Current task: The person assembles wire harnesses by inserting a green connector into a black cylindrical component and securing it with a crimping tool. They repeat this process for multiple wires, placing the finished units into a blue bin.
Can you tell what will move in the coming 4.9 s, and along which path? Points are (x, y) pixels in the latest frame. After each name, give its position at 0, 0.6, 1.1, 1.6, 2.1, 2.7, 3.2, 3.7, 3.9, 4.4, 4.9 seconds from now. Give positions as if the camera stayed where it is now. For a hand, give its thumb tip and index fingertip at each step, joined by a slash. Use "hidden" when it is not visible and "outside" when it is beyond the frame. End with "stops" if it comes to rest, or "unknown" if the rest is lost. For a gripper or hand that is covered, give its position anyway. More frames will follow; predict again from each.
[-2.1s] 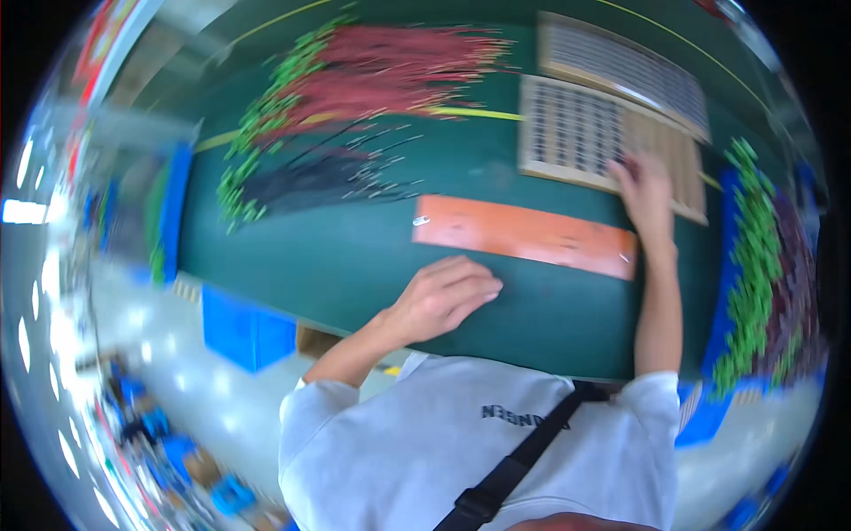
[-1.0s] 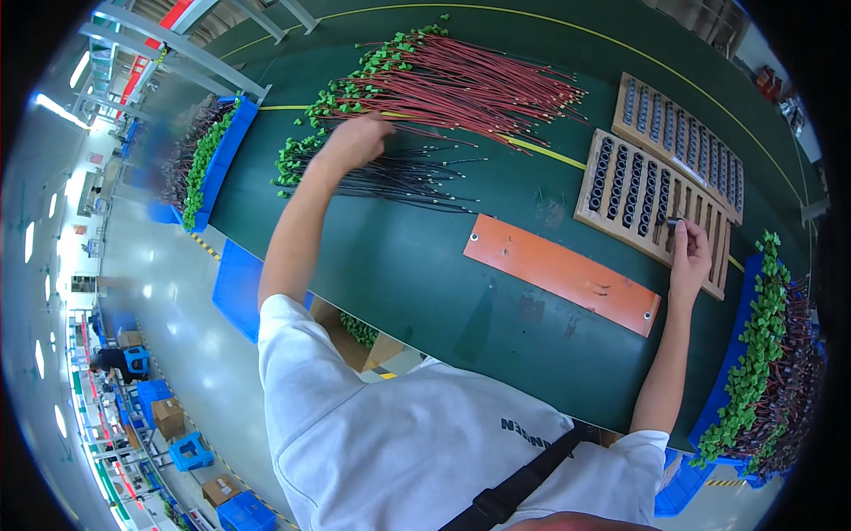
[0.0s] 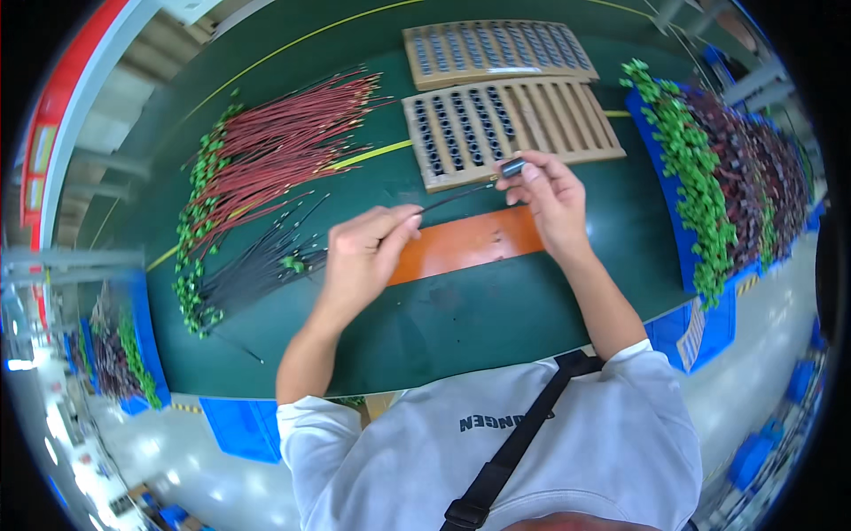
black cylindrical ferrite core: (512, 167) (526, 182) (498, 197) (508, 198) (442, 248) (423, 248) (430, 244) (429, 243) (430, 245) (424, 251) (423, 264)
red and black wire pair with green connectors: (396, 223) (417, 231) (424, 231) (448, 214) (506, 232) (481, 230) (481, 225) (478, 224) (479, 221) (471, 235) (471, 242)
left hand: (402, 219)/(409, 214) (437, 227)/(440, 230) (436, 228)/(434, 233) (415, 233)/(415, 225) (394, 265)/(397, 257) (370, 267)/(372, 250) (376, 265)/(378, 249) (392, 283)/(387, 258) (394, 289)/(392, 266) (375, 276)/(377, 253) (381, 273)/(383, 253)
right hand: (528, 165)/(514, 153) (542, 183)/(528, 167) (513, 203)/(499, 186) (516, 191)/(479, 194) (454, 238)/(429, 249) (434, 234)/(413, 240) (439, 229)/(420, 236) (438, 228)/(422, 237) (438, 228)/(422, 237) (434, 241)/(415, 245) (421, 257)/(410, 255)

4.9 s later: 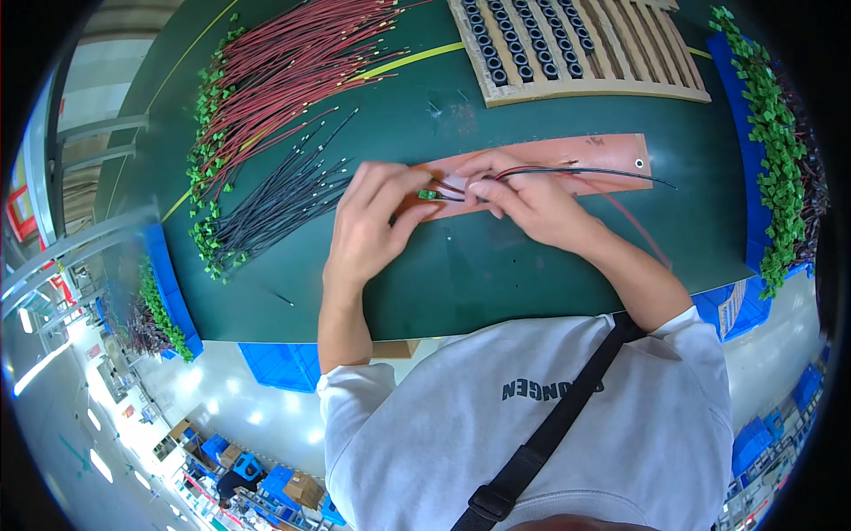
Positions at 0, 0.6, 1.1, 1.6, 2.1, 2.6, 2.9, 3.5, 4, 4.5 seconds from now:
black cylindrical ferrite core: (479, 194) (490, 192) (491, 183) (489, 183) (486, 181) (489, 182) (500, 174) stops
red and black wire pair with green connectors: (539, 170) (421, 167) (430, 120) (443, 118) (456, 131) (466, 179) (492, 183) (518, 169) stops
left hand: (426, 203)/(429, 180) (346, 166)/(348, 129) (400, 191)/(391, 177) (444, 192)/(433, 186) (468, 214)/(459, 210) (485, 195)/(480, 167) (491, 187)/(494, 155) (540, 170)/(541, 169) (538, 169)/(539, 172) (535, 162)/(537, 171)
right hand: (477, 185)/(462, 181) (477, 203)/(480, 197) (482, 165)/(486, 170) (480, 159)/(484, 165) (479, 161)/(482, 162) (500, 174)/(484, 169) (558, 158)/(546, 147) (577, 146)/(570, 142) (572, 151)/(567, 154) (571, 151)/(571, 157)

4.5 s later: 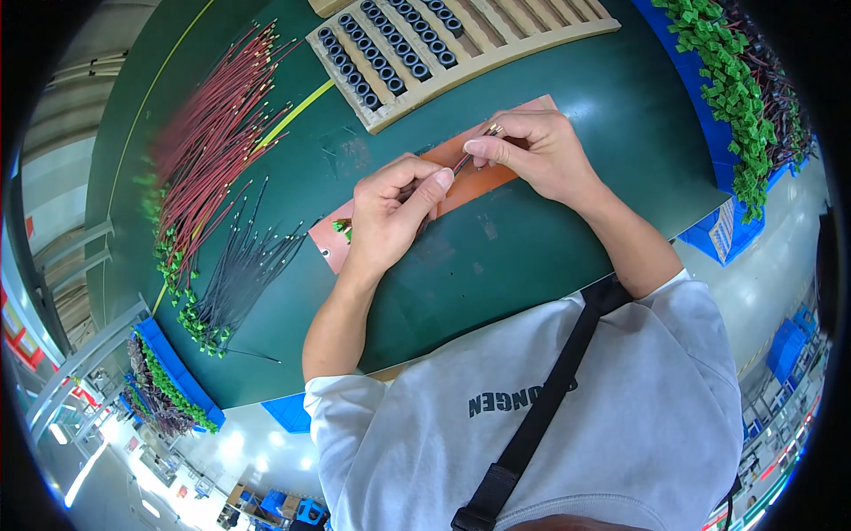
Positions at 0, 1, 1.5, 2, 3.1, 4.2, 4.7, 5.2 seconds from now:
black cylindrical ferrite core: (408, 190) (417, 188) (433, 183) (468, 168) (461, 169) (464, 168) (459, 167) (452, 178)
red and black wire pair with green connectors: (419, 189) (420, 193) (430, 186) (460, 173) (455, 175) (463, 174) (446, 175) (441, 184)
left hand: (437, 171)/(446, 178) (410, 209)/(403, 199) (423, 195)/(420, 189) (449, 179)/(452, 169) (458, 174)/(438, 153) (400, 219)/(388, 207) (350, 238)/(340, 231) (348, 248)/(339, 240)
right hand: (470, 146)/(476, 151) (488, 148)/(507, 148) (484, 153)/(497, 152) (504, 140)/(518, 141) (522, 122)/(533, 127) (525, 115)/(544, 124) (525, 120)/(537, 124) (518, 132)/(529, 132)

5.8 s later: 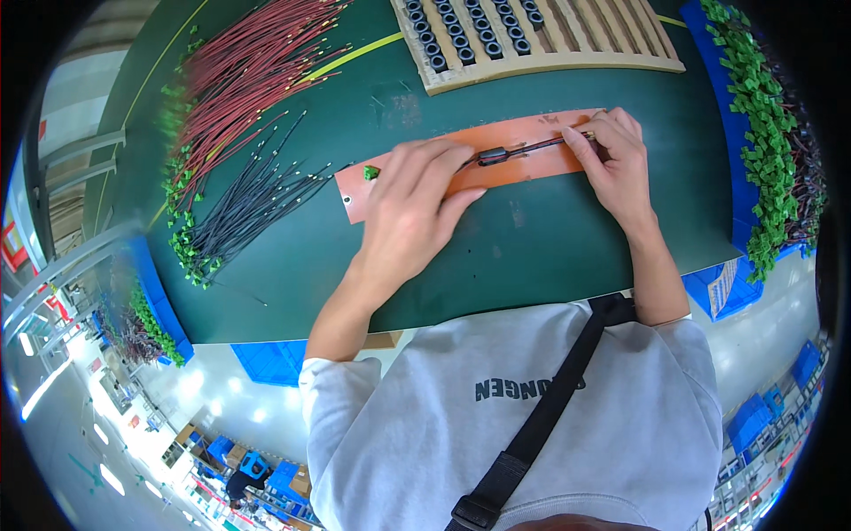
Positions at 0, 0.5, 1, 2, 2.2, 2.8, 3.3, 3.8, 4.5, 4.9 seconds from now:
left hand: (468, 188)/(461, 149) (488, 166)/(492, 141) (490, 169)/(489, 145) (519, 156)/(519, 142) (516, 154)/(515, 145) (469, 150)/(476, 138) (486, 181)/(482, 158) (485, 173)/(485, 160) (483, 161)/(482, 148) (469, 154)/(479, 120)
right hand: (566, 134)/(576, 137) (562, 132)/(569, 133) (546, 146)/(539, 138) (546, 144)/(535, 134) (544, 139)/(536, 143) (549, 139)/(559, 142) stops

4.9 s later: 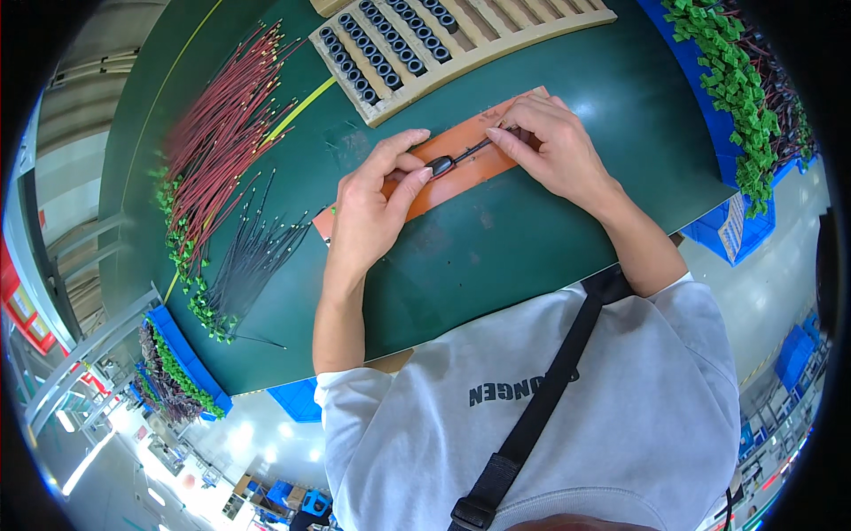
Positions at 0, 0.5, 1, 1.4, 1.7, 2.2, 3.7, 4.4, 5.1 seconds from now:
black cylindrical ferrite core: (440, 166) (443, 172) (446, 172) (445, 172) (443, 168) (449, 167) (458, 163) (467, 155) (459, 157)
red and black wire pair with green connectors: (436, 170) (438, 176) (442, 176) (437, 179) (439, 172) (447, 171) (450, 168) stops
left hand: (423, 172)/(423, 136) (425, 184)/(435, 165) (430, 191)/(437, 172) (438, 190)/(435, 168) (433, 181)/(439, 173) (437, 179)/(441, 172) (459, 166)/(444, 135) (429, 179)/(427, 146) (465, 174)/(455, 149)
right hand: (494, 134)/(509, 133) (496, 135)/(509, 133) (497, 136)/(507, 132) (497, 135)/(507, 131) (496, 135)/(506, 133) (496, 136)/(507, 134) (511, 125)/(526, 129) (535, 111)/(555, 121) (530, 113)/(548, 121)

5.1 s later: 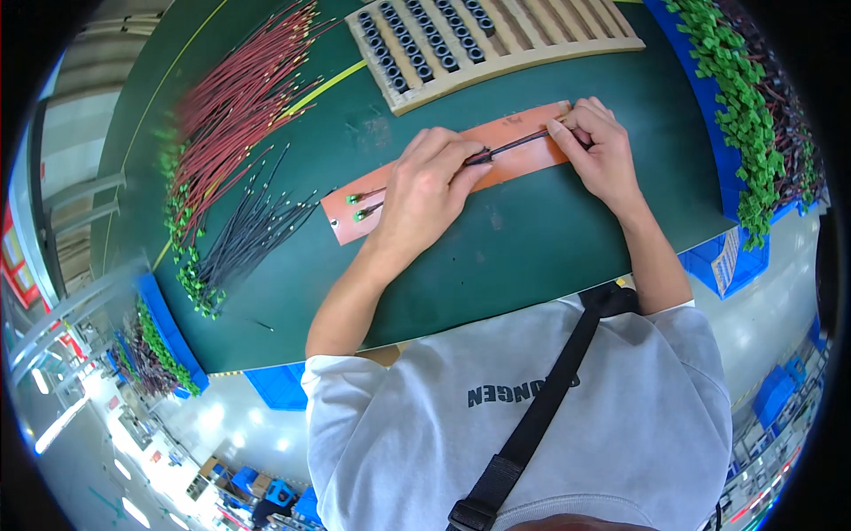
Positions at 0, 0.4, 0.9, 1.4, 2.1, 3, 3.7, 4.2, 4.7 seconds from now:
black cylindrical ferrite core: (479, 157) (476, 159) (473, 163) (474, 159) (467, 167) (466, 164) (460, 156) (467, 167) (480, 179)
red and black wire pair with green connectors: (471, 161) (487, 152) (469, 165) (468, 162) (462, 169) (464, 166) (456, 160) (464, 169) (479, 181)
left hand: (483, 174)/(476, 148) (518, 131)/(515, 126) (536, 134)/(534, 144) (542, 126)/(537, 142) (537, 139)/(530, 143) (474, 176)/(470, 164) (471, 167)/(472, 144) (479, 171)/(485, 144) (480, 177)/(479, 156)
right hand: (552, 125)/(568, 134) (554, 126)/(568, 137) (549, 123)/(556, 126) (548, 114)/(554, 116) (546, 125)/(559, 133) (554, 125)/(564, 136) (544, 121)/(546, 121) (562, 111)/(534, 139) (569, 94)/(542, 122)

